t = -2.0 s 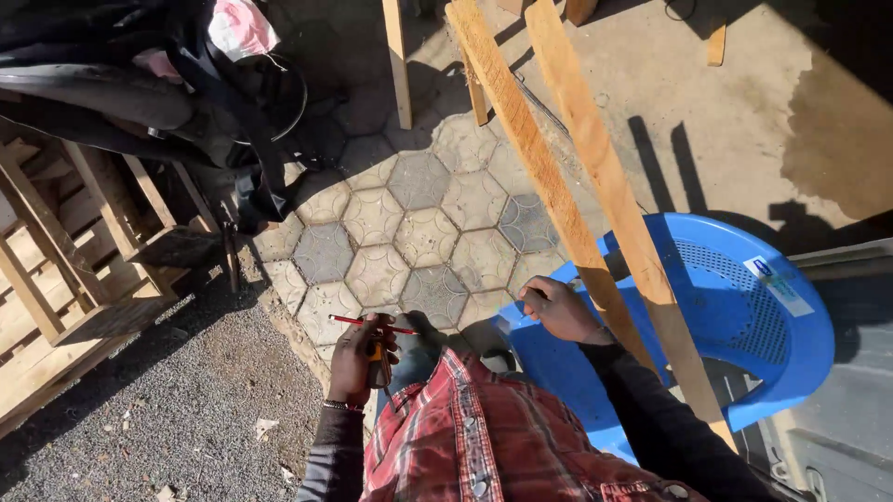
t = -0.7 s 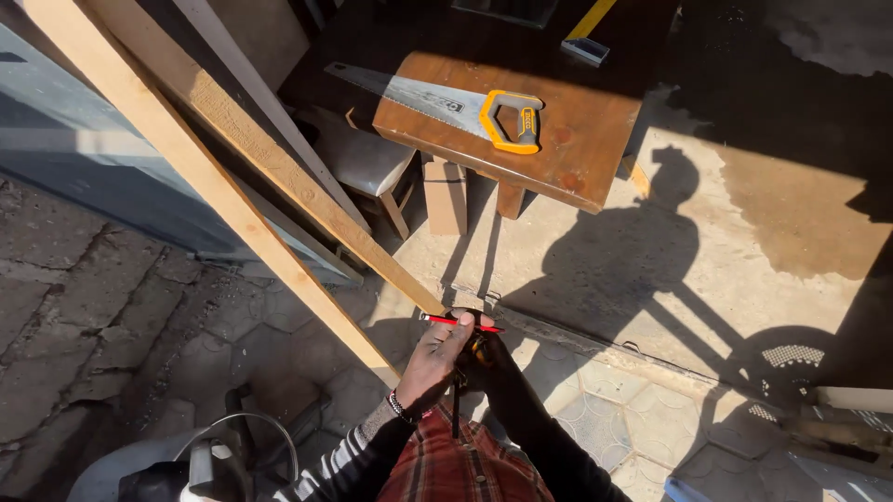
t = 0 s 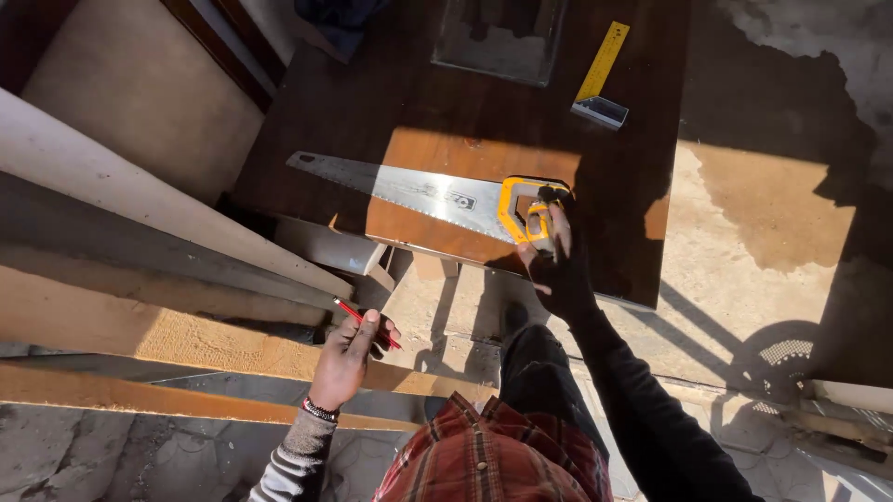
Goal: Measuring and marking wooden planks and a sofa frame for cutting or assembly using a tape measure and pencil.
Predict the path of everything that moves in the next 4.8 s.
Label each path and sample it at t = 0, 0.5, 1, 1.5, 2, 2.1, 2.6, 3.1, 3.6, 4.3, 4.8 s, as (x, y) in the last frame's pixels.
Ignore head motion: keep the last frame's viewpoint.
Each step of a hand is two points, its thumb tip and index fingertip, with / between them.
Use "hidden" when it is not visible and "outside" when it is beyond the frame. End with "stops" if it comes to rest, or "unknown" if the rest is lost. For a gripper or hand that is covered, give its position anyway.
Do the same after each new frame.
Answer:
red pencil: (367, 323) (426, 260) (538, 268) outside outside outside outside outside outside outside outside
yellow and black tape measure: (551, 199) (500, 139) (500, 139) hidden hidden hidden hidden hidden hidden hidden hidden
yellow try square: (601, 77) (601, 77) (642, 148) outside outside outside outside outside outside outside outside
left hand: (376, 308)/(395, 328) (432, 245)/(446, 271) (547, 249)/(563, 262) outside outside outside outside outside outside outside outside
right hand: (520, 246)/(534, 219) (526, 146)/(544, 113) (602, 220)/(626, 199) outside outside outside outside outside outside outside outside

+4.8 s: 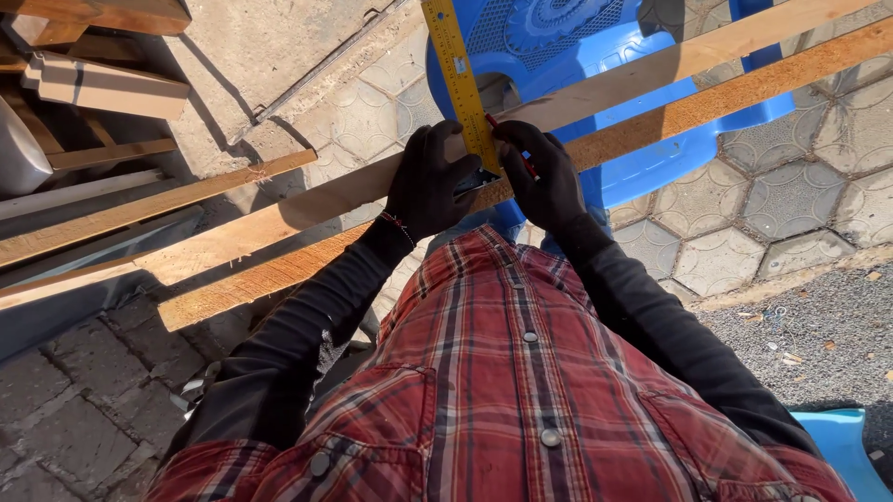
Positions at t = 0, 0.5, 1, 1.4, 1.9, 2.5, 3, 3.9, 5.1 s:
red pencil: (511, 145) (599, 199) hidden hidden hidden hidden hidden hidden hidden
yellow try square: (462, 81) (456, 97) (512, 136) (514, 137) (522, 145) (523, 149) (534, 149) (532, 142) (527, 135)
rough orange-brown wooden plank: (589, 151) (589, 151) (568, 159) (569, 169) (573, 187) (582, 180) stops
left hand: (479, 185)/(473, 164) (485, 192)/(480, 175) (517, 226)/(512, 212) (522, 235)/(526, 202) (537, 241)/(528, 206) (558, 240)/(538, 219) (563, 245)/(550, 195) (560, 246)/(547, 180) (555, 246)/(539, 177)
right hand: (507, 142)/(494, 127) (597, 192)/(584, 176) (586, 166)/(574, 176) (582, 166)/(574, 173) (595, 178)/(588, 192) (593, 180)/(589, 191) (605, 178)/(597, 185) (611, 175)/(596, 176) (624, 172)/(608, 191)

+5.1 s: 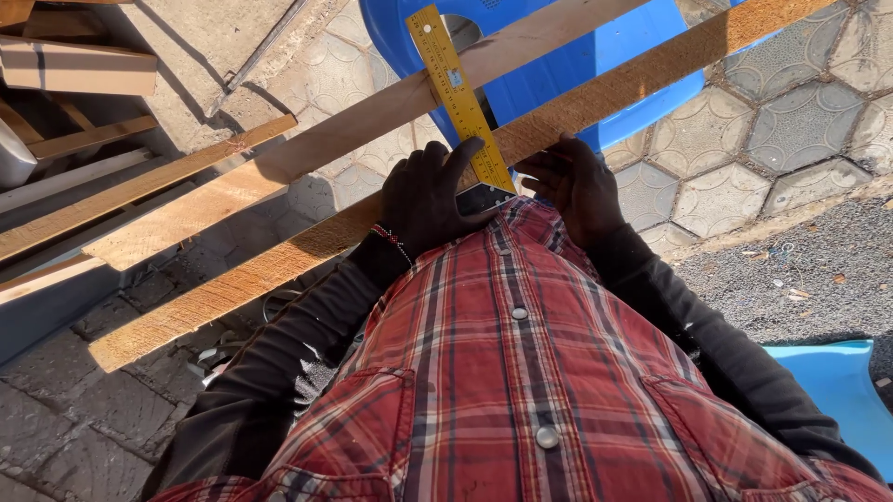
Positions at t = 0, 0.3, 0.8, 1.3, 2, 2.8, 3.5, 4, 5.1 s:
red pencil: hidden (568, 183) (578, 207) (582, 221) (621, 241) hidden hidden hidden outside
yellow try square: (459, 98) (461, 102) (459, 101) (460, 106) (463, 107) (429, 80) (245, 311) (170, 353) outside
rough orange-brown wooden plank: (527, 137) (519, 141) (522, 140) (527, 141) (531, 139) (534, 112) (451, 125) stops
left hand: (499, 215)/(477, 142) (502, 218)/(479, 142) (501, 220)/(477, 144) (504, 222)/(478, 148) (500, 218)/(480, 145) (459, 178)/(456, 132) (354, 297)/(282, 316) (236, 339)/(211, 342) outside
right hand: (565, 132)/(550, 153) (556, 163)/(552, 151) (546, 184)/(546, 193) (550, 196)/(549, 207) (583, 215)/(580, 221) (591, 78)/(575, 89) (578, 91)/(568, 116) (368, 239)/(382, 256) outside

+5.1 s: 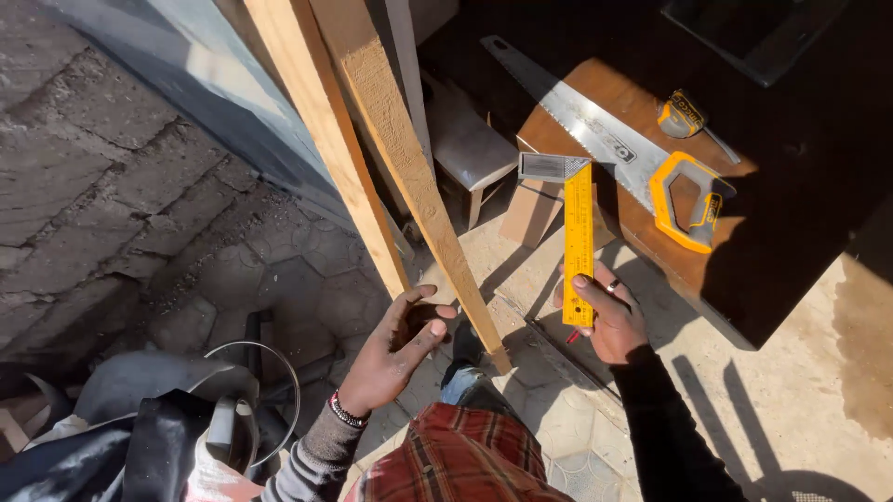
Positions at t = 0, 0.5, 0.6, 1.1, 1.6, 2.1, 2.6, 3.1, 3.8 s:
red pencil: (575, 335) (503, 124) (499, 115) (566, 63) (537, 44) (537, 22) (510, 18) (519, 5) (519, 5)
yellow try square: (578, 234) (535, 49) (522, 40) (502, 39) (502, 39) (496, 33) (475, 25) (480, 11) (480, 11)
left hand: (437, 321)/(436, 290) (381, 293)/(393, 289) (367, 299)/(378, 297) (322, 345)/(333, 340) (325, 402)/(334, 397) (332, 390)/(338, 394) (337, 381)/(344, 391) (336, 350)/(342, 354) (492, 346)/(498, 342)
right hand: (579, 274)/(568, 272) (517, 98)/(515, 82) (508, 61)/(502, 69) (575, 95)/(581, 96) (545, 62)/(531, 52) (534, 42)/(527, 35) (513, 21)/(493, 11) (545, 77)/(541, 42) outside

